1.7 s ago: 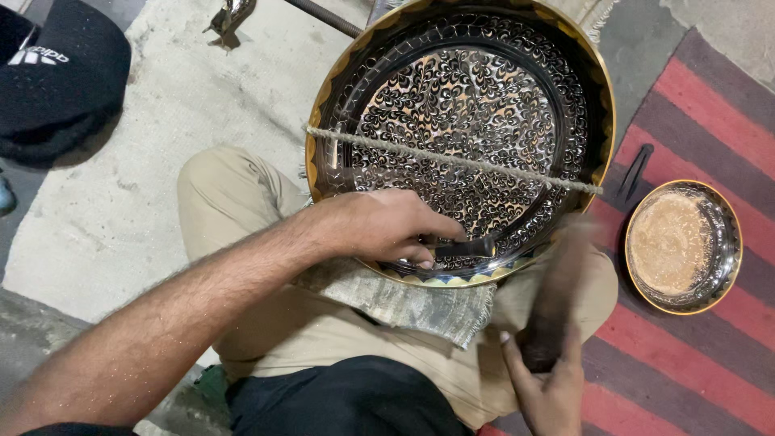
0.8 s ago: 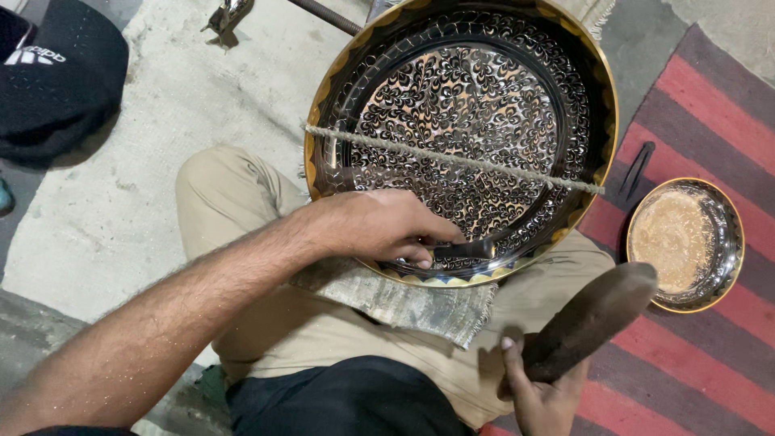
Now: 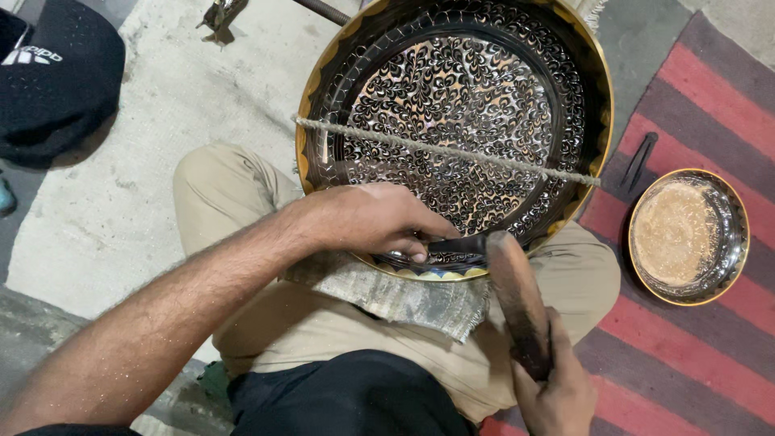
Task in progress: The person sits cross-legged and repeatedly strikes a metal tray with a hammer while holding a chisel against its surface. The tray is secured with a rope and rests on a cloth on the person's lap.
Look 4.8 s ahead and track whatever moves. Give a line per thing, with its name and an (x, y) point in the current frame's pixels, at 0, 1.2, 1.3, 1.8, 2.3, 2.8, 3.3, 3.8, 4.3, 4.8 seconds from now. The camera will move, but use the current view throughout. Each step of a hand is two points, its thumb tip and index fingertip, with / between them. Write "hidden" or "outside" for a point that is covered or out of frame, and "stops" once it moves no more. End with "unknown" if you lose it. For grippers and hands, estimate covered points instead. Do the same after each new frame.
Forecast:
dark metal chisel: (453, 245) (446, 237) (446, 236) (447, 238) (446, 240) (446, 237) (450, 243) (270, 77) (295, 94) (301, 101)
wooden mallet stick: (519, 305) (615, 326) (530, 286) (574, 303) (539, 301) (513, 294) (510, 299) (585, 225) (660, 128) (662, 127)
left hand: (427, 264)/(463, 238) (421, 258)/(455, 225) (422, 258)/(459, 227) (423, 257)/(460, 227) (420, 257)/(456, 231) (419, 255)/(456, 228) (424, 258)/(457, 234) (283, 119)/(286, 63) (300, 134)/(297, 88) (311, 140)/(304, 86)
right hand: (510, 357)/(552, 313) (516, 333)/(576, 303) (491, 331)/(535, 295) (504, 329)/(541, 315) (501, 339)/(548, 305) (508, 349)/(546, 305) (493, 348)/(534, 307) (505, 262)/(558, 242) (572, 192)/(640, 143) (569, 198)/(627, 153)

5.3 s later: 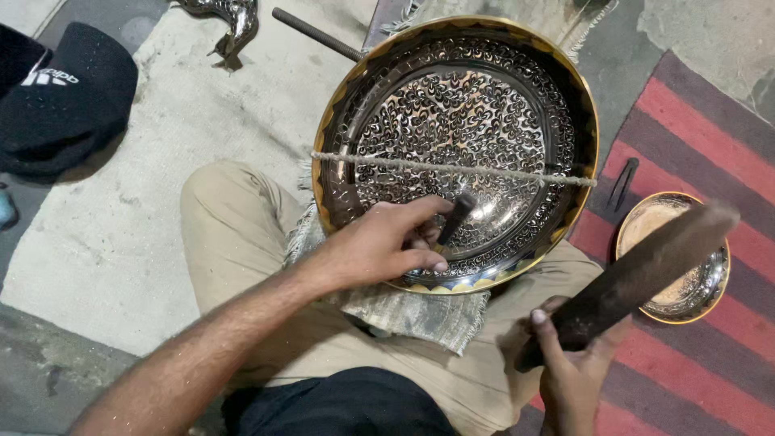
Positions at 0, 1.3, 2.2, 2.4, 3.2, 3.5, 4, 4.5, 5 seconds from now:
dark metal chisel: (452, 223) (467, 247) (465, 250) (466, 250) (436, 216) (430, 230) stops
wooden mallet stick: (627, 286) (541, 275) (538, 295) (557, 303) (563, 285) (518, 249) (500, 219) (517, 200) (536, 206)
left hand: (442, 266)/(457, 210) (444, 267)/(475, 237) (445, 270)/(474, 243) (442, 269)/(472, 242) (437, 249)/(436, 201) (430, 255)/(429, 208) stops
right hand: (542, 317)/(597, 296) (528, 324)/(557, 297) (526, 341)/(558, 316) (528, 334)/(558, 318) (546, 336)/(576, 303) (549, 306)/(570, 261) (563, 275)/(557, 226) (544, 272)/(547, 219) (543, 275)/(550, 228)

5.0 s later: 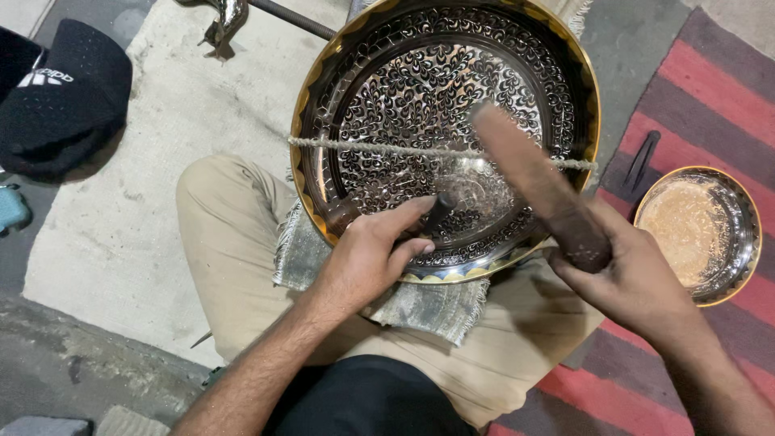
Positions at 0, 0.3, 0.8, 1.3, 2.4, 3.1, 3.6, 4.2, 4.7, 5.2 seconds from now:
dark metal chisel: (430, 217) (434, 216) (433, 217) (410, 224) (408, 221) (405, 229) (404, 228) (263, 199) (251, 131) (363, 178)
wooden mallet stick: (541, 188) (515, 211) (638, 159) (528, 212) (492, 194) (500, 211) (528, 200) (532, 224) (594, 110) (680, 135)
left hand: (431, 244)/(430, 197) (429, 243)/(431, 196) (431, 240)/(429, 194) (421, 239)/(403, 202) (419, 239)/(399, 207) (419, 240)/(402, 208) (415, 241)/(402, 204) (307, 210)/(265, 186) (275, 160)/(255, 112) (374, 214)/(372, 167)
right hand: (549, 260)/(556, 211) (553, 269)/(564, 227) (577, 248)/(605, 212) (588, 263)/(592, 212) (587, 229)/(566, 172) (589, 242)/(568, 184) (619, 236)/(604, 174) (532, 274)/(557, 238) (564, 206)/(591, 166) (592, 216)/(635, 194)

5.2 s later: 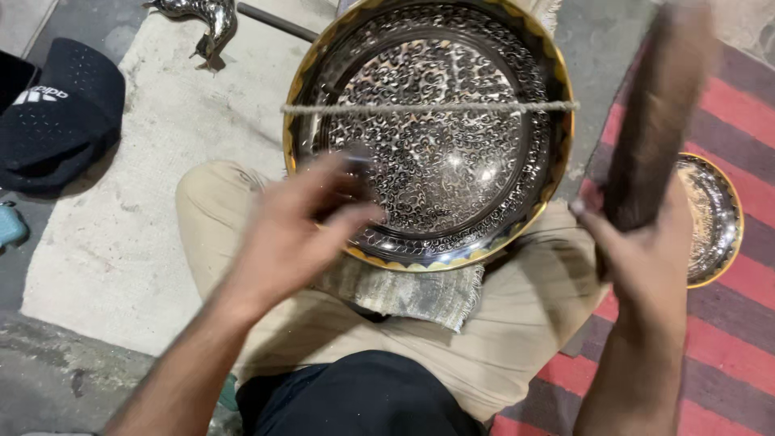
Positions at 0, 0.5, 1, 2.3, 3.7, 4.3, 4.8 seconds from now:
dark metal chisel: (356, 176) (430, 229) (433, 227) (440, 232) stops
wooden mallet stick: (654, 121) (542, 282) (574, 258) (555, 283) (565, 268) (582, 285) (539, 290)
left hand: (369, 210)/(365, 165) (412, 249)/(444, 218) (416, 250)/(445, 212) (414, 252)/(445, 222) (426, 257)/(454, 219) (424, 256)/(453, 224) (422, 256)/(454, 227)
right hand: (578, 204)/(616, 179) (498, 331)/(527, 306) (512, 303)/(549, 278) (512, 316)/(549, 292) (520, 307)/(552, 286) (521, 322)/(558, 295) (522, 332)/(562, 297)

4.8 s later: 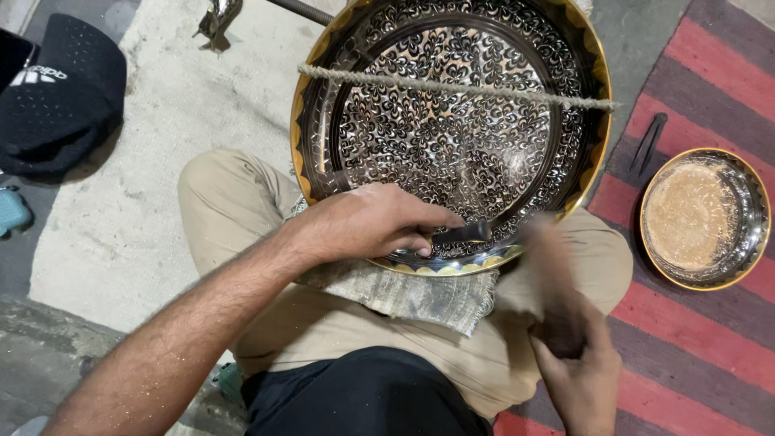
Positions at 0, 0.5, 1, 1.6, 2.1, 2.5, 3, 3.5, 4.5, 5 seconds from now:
dark metal chisel: (454, 234) (454, 234) (402, 173) (317, 30) (260, 108) (396, 195) (414, 206) (413, 200) (399, 207) (396, 206)
wooden mallet stick: (551, 288) (534, 285) (558, 263) (679, 76) (653, 154) (629, 200) (542, 200) (536, 177) (538, 135) (486, 170)
left hand: (433, 253)/(467, 224) (435, 253)/(465, 223) (398, 209)/(410, 170) (313, 67)/(315, 31) (274, 131)/(278, 96) (410, 228)/(389, 185) (413, 227)/(406, 182) (411, 224)/(402, 178) (415, 225)/(391, 186) (412, 223)/(383, 179)
right hand: (531, 331)/(575, 297) (541, 333)/(572, 297) (537, 319)/(579, 273) (582, 167)/(629, 100) (570, 217)/(618, 171) (577, 263)/(607, 228) (597, 245)/(599, 189) (592, 235)/(592, 155) (591, 186)/(593, 97) (575, 198)/(549, 135)

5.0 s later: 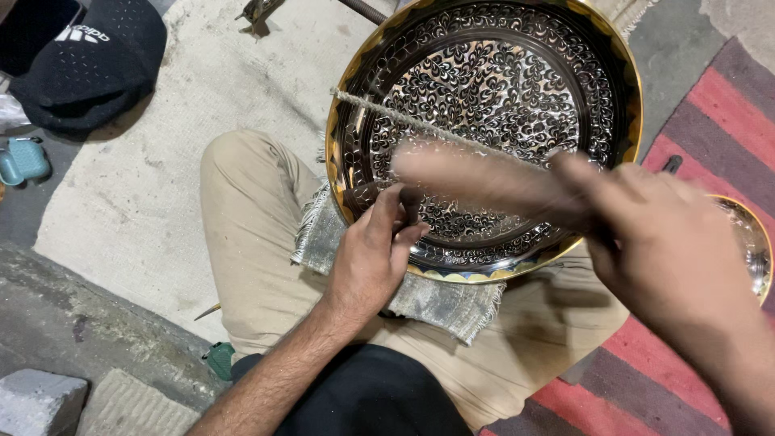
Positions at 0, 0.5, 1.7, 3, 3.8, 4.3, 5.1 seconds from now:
wooden mallet stick: (503, 185) (515, 166) (520, 191) (510, 180) (537, 136) (524, 164) (524, 164)
left hand: (422, 227)/(400, 181) (420, 229)/(407, 189) (417, 228)/(403, 194) (424, 229)/(405, 182) (427, 229)/(409, 184) (428, 230)/(415, 180) (435, 232)/(412, 192)
right hand: (586, 224)/(569, 159) (568, 231)/(573, 145) (605, 230)/(571, 152) (597, 229)/(573, 149) (594, 219)/(592, 121) (599, 214)/(582, 131) (626, 196)/(599, 140)

